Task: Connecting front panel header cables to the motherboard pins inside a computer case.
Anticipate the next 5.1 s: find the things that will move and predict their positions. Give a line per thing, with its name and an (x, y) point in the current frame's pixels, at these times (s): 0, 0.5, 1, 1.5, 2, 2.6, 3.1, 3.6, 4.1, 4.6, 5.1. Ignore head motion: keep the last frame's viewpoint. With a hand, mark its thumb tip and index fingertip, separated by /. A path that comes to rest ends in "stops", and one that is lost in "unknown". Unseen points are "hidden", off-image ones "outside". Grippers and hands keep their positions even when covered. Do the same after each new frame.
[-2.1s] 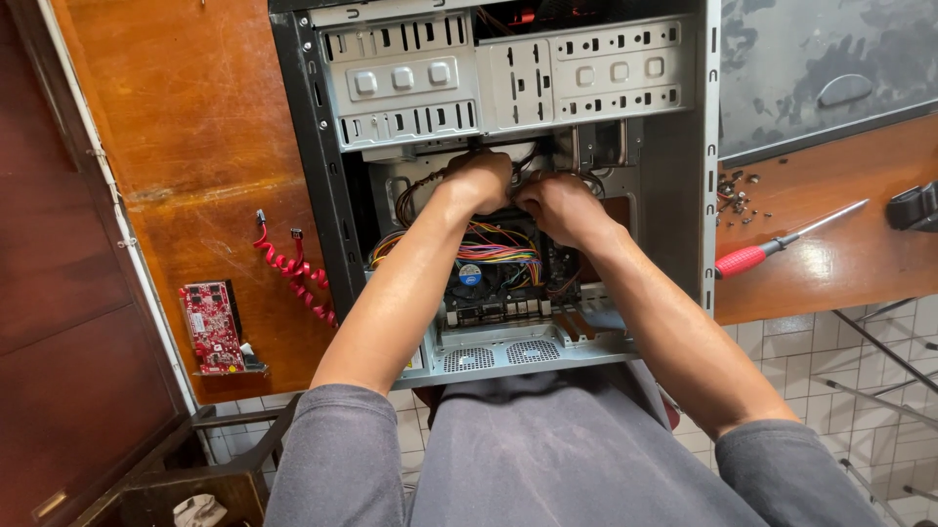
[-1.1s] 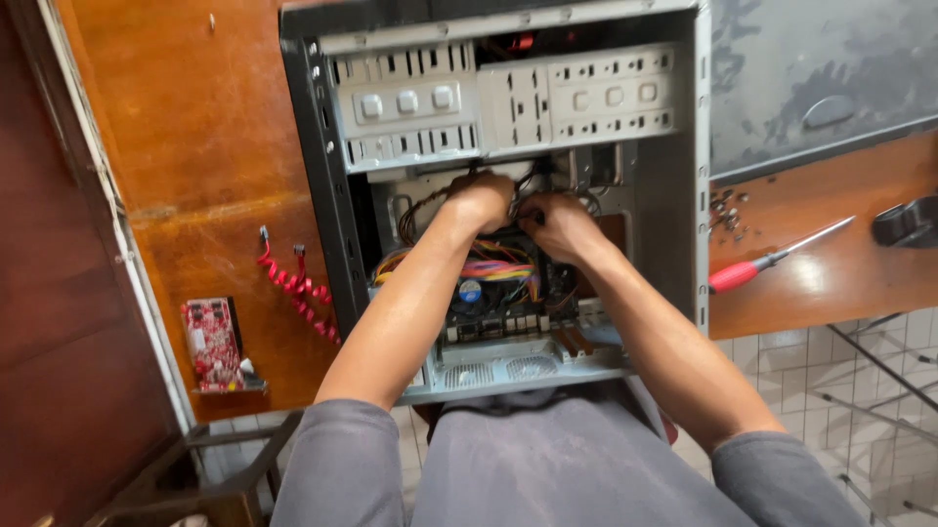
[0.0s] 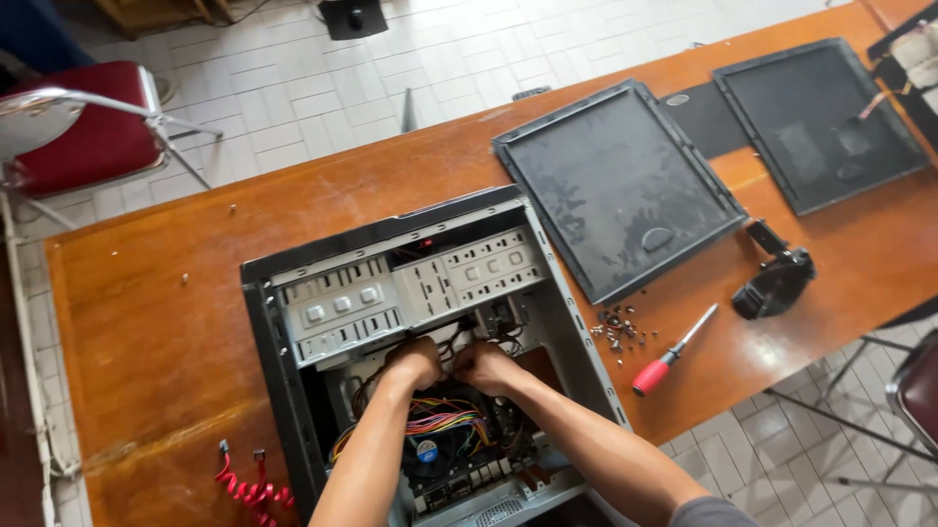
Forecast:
thin black front panel header cables: (447, 350) (450, 347) (458, 348) (467, 348) stops
left hand: (444, 374)/(435, 372) (446, 373)/(439, 369) (450, 364)/(448, 366) (449, 365)/(449, 365) (446, 367)/(446, 371) (444, 364)/(445, 362) (451, 365)/(445, 352) (455, 363)/(447, 347) (455, 363)/(448, 349) (458, 361)/(448, 355) (458, 369)/(447, 362)
right hand: (451, 374)/(449, 369) (450, 372)/(450, 367) (454, 372)/(451, 368) (487, 382)/(476, 365) (610, 350)/(611, 342) (612, 341)/(603, 335) stops

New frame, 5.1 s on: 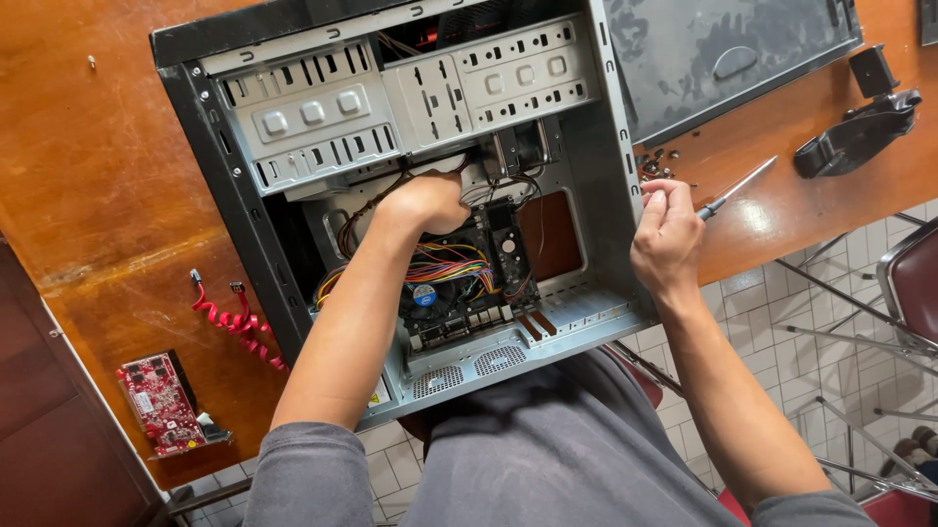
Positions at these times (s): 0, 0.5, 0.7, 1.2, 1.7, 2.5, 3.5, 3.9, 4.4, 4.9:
right hand: (663, 194)/(644, 188) (664, 194)/(646, 188) (664, 193)/(645, 188) (662, 193)/(645, 187) (662, 192)/(644, 186) (667, 194)/(651, 186) (522, 235)/(518, 222) (506, 263)/(489, 245) (507, 254)/(505, 245) (491, 215)/(468, 204)

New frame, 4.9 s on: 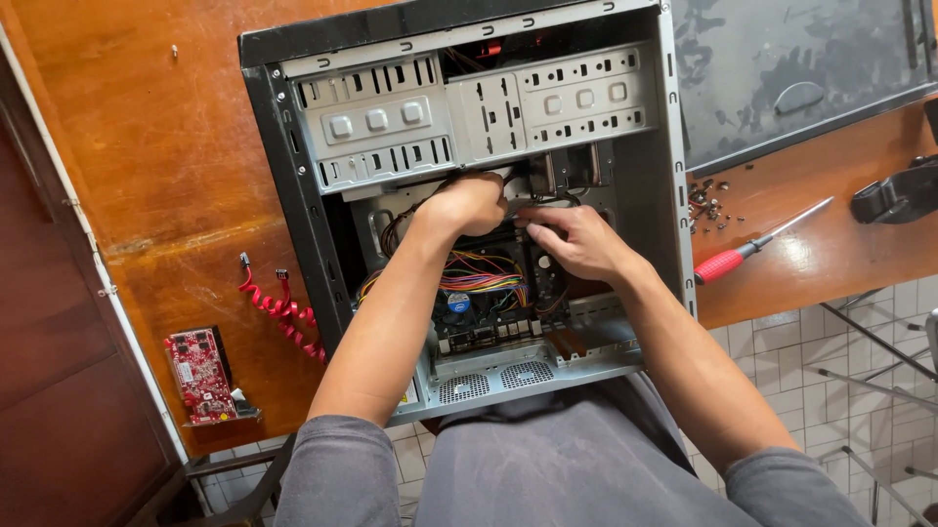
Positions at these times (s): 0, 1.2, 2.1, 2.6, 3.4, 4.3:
left hand: (495, 207)/(492, 215) (521, 201)/(518, 208) (507, 225)/(508, 225) (493, 220)/(491, 220) (503, 211)/(503, 214) (500, 215)/(501, 213)

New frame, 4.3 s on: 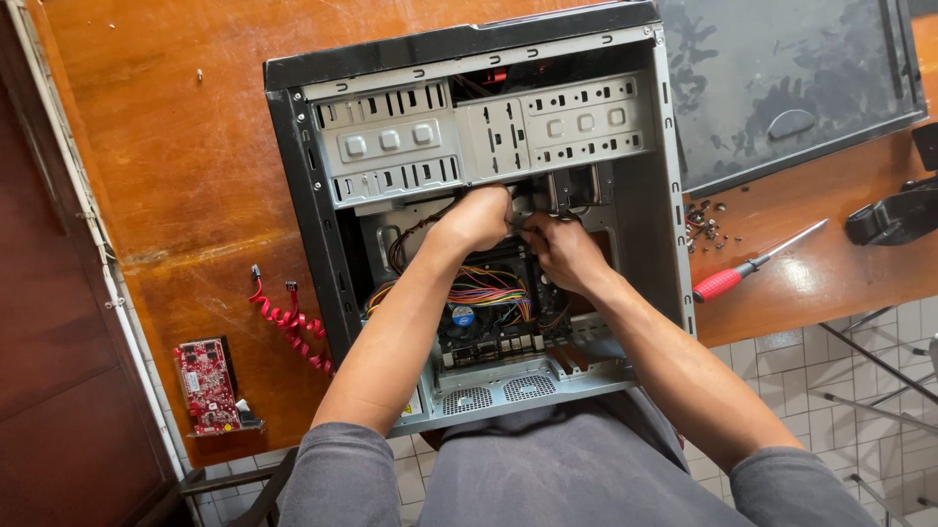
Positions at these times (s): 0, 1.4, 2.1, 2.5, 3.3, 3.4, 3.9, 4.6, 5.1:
left hand: (503, 232)/(505, 231) (486, 236)/(491, 242) (478, 235)/(482, 231) (486, 238)/(488, 245) stops
right hand: (527, 236)/(521, 231) (513, 244)/(511, 243) (505, 246)/(504, 243) (520, 229)/(520, 230) (514, 238)/(511, 237) (511, 242)/(510, 241) stops

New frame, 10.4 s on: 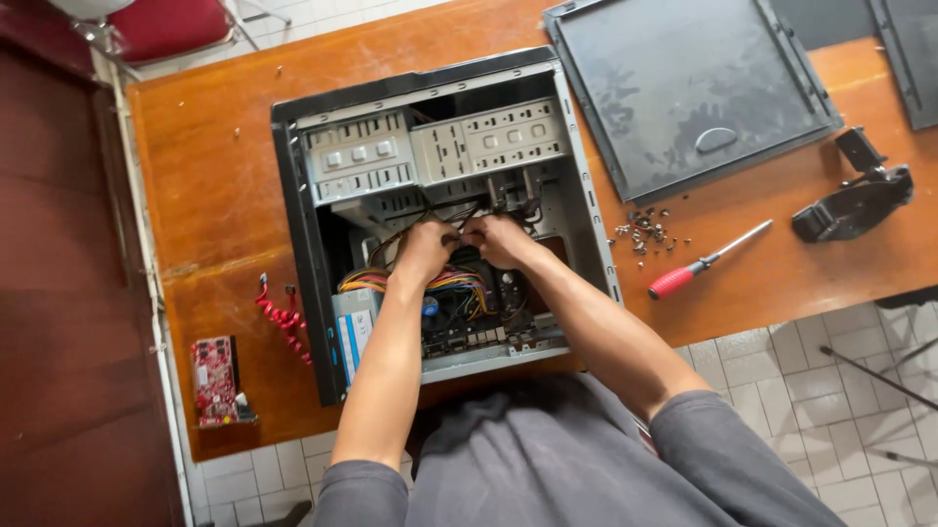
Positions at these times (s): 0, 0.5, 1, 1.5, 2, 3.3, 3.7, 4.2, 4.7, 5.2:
left hand: (457, 243)/(463, 238) (454, 248)/(455, 236) (448, 214)/(452, 238) (455, 209)/(455, 233) (451, 201)/(453, 228) (446, 191)/(449, 230) (438, 182)/(446, 225) (458, 232)/(463, 230) (457, 242)/(464, 243) (447, 216)/(453, 238)
right hand: (461, 238)/(460, 237) (469, 242)/(467, 238) (472, 245)/(469, 244) (475, 249)/(472, 249) (475, 247)/(473, 247) (474, 250)/(471, 250) (478, 250)/(473, 252) (483, 245)/(472, 246) (477, 240)/(467, 232) (475, 238)/(467, 236)

